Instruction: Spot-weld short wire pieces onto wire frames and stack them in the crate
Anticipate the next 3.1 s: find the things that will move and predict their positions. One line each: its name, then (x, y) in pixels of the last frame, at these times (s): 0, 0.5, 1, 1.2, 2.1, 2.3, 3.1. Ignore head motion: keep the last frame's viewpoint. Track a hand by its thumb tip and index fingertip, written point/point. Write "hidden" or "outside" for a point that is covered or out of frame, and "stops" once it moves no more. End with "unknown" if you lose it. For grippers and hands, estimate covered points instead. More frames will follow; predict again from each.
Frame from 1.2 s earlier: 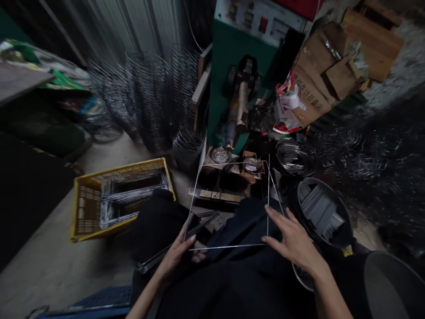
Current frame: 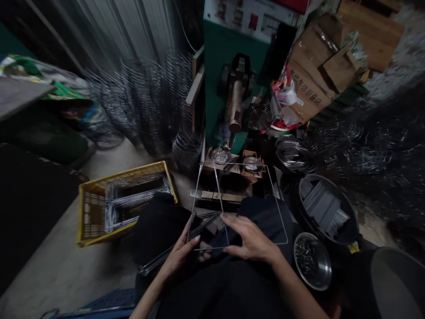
rectangular wire frame: (238, 204) (230, 198) (230, 197) (231, 196) (233, 193) (232, 190) (222, 127)
straight wire rod: (221, 203) (232, 197) (232, 197) (234, 196) (234, 193) (233, 190) (222, 127)
left hand: (202, 235)/(192, 218) (194, 236)/(184, 216) (192, 239)/(182, 216) (194, 239)/(183, 215) (196, 237)/(184, 213) (198, 234)/(185, 208) (198, 150)/(188, 139)
right hand: (227, 251)/(222, 216) (236, 243)/(231, 211) (239, 247)/(231, 214) (240, 247)/(232, 213) (240, 241)/(233, 210) (238, 234)/(233, 207) (231, 152)/(234, 142)

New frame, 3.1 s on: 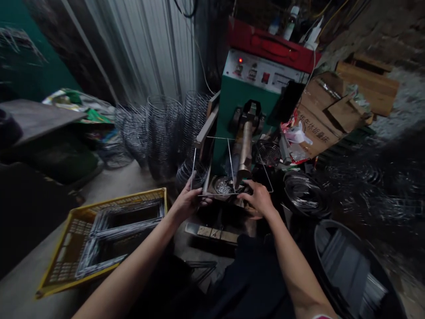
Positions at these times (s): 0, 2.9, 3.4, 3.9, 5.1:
rectangular wire frame: (231, 166) (236, 242) (238, 229) (236, 226) (236, 217)
left hand: (203, 190)/(195, 175) (226, 233)/(221, 232) (225, 234)/(218, 241) (226, 225)/(219, 234) (218, 236)/(214, 245)
right hand: (239, 194)/(242, 181) outside/(344, 318) (328, 308)/(324, 307) (325, 295)/(319, 288) (246, 215)/(244, 222)

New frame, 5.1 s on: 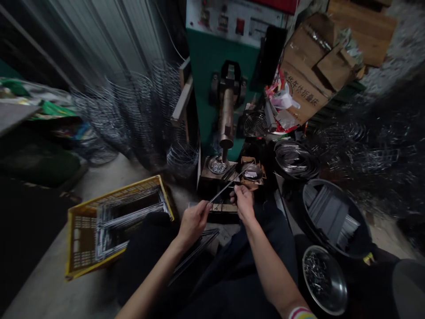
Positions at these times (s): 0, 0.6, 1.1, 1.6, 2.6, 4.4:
rectangular wire frame: (226, 188) (220, 178) (219, 170) (217, 169) (225, 163) (89, 234)
short wire piece: (234, 184) (225, 175) (223, 171) (222, 167) (227, 164) hidden
left hand: (210, 206)/(208, 214) (203, 199)/(204, 207) (202, 193)/(203, 201) (201, 190)/(202, 199) (206, 180)/(207, 190) (88, 270)/(94, 276)
right hand: (235, 185)/(235, 192) (225, 178)/(225, 181) (223, 171)/(224, 176) (223, 169)/(224, 174) (229, 163)/(230, 170) (216, 230)/(217, 231)

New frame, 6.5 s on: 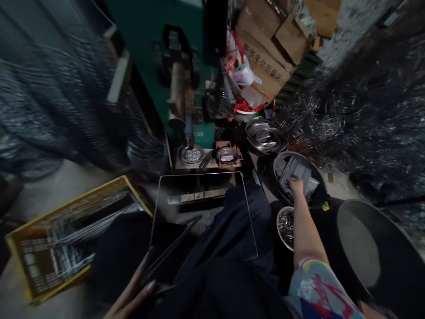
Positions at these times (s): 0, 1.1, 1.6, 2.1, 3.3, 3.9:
rectangular wire frame: (203, 219) (199, 210) (196, 207) (198, 203) (197, 191) (171, 127)
straight wire rod: hidden (196, 210) (197, 205) (201, 200) (200, 190) (171, 127)
left hand: (150, 277)/(150, 251) (160, 271)/(150, 244) (152, 273)/(144, 245) (153, 274)/(142, 243) (159, 254)/(146, 226) (140, 163)/(131, 148)
right hand: (287, 174)/(287, 175) (205, 246)/(194, 225) (213, 253)/(200, 231) (220, 248)/(202, 230) (213, 232)/(200, 216) (193, 151)/(191, 136)

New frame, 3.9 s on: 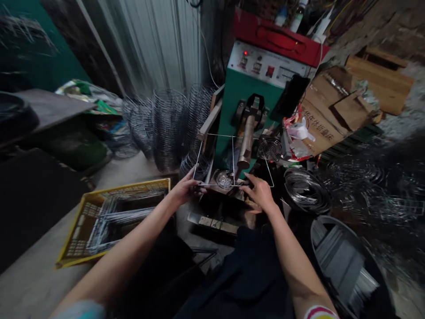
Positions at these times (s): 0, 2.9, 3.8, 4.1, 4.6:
rectangular wire frame: (233, 161) (235, 234) (228, 216) (236, 211) (228, 210)
left hand: (201, 183)/(196, 167) (221, 231)/(219, 231) (218, 215)/(213, 222) (224, 209)/(221, 215) (217, 210)/(215, 216)
right hand: (242, 187)/(244, 173) outside (322, 269)/(317, 265) (304, 257)/(298, 249) (297, 269)/(294, 270)

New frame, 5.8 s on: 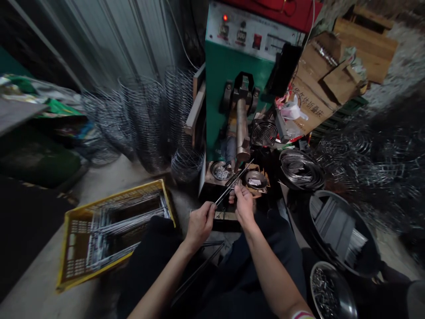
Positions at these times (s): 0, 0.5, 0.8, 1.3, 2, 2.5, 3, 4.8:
rectangular wire frame: (232, 184) (234, 179) (233, 178) (231, 180) (238, 172) (237, 174) (219, 205) hidden
short wire piece: (236, 184) (237, 180) (237, 178) (237, 177) (240, 174) (240, 175) hidden hidden
left hand: (215, 206)/(216, 210) (215, 203)/(218, 207) (215, 201)/(217, 205) (215, 197)/(217, 201) (220, 189)/(221, 197) (221, 188)/(221, 194) (198, 208)/(198, 212) unknown
right hand: (236, 185)/(235, 191) (238, 181)/(236, 187) (237, 179)/(236, 185) (236, 176)/(236, 182) (242, 172)/(242, 181) (242, 170)/(241, 179) (231, 226)/(234, 231) (319, 227)/(325, 231)

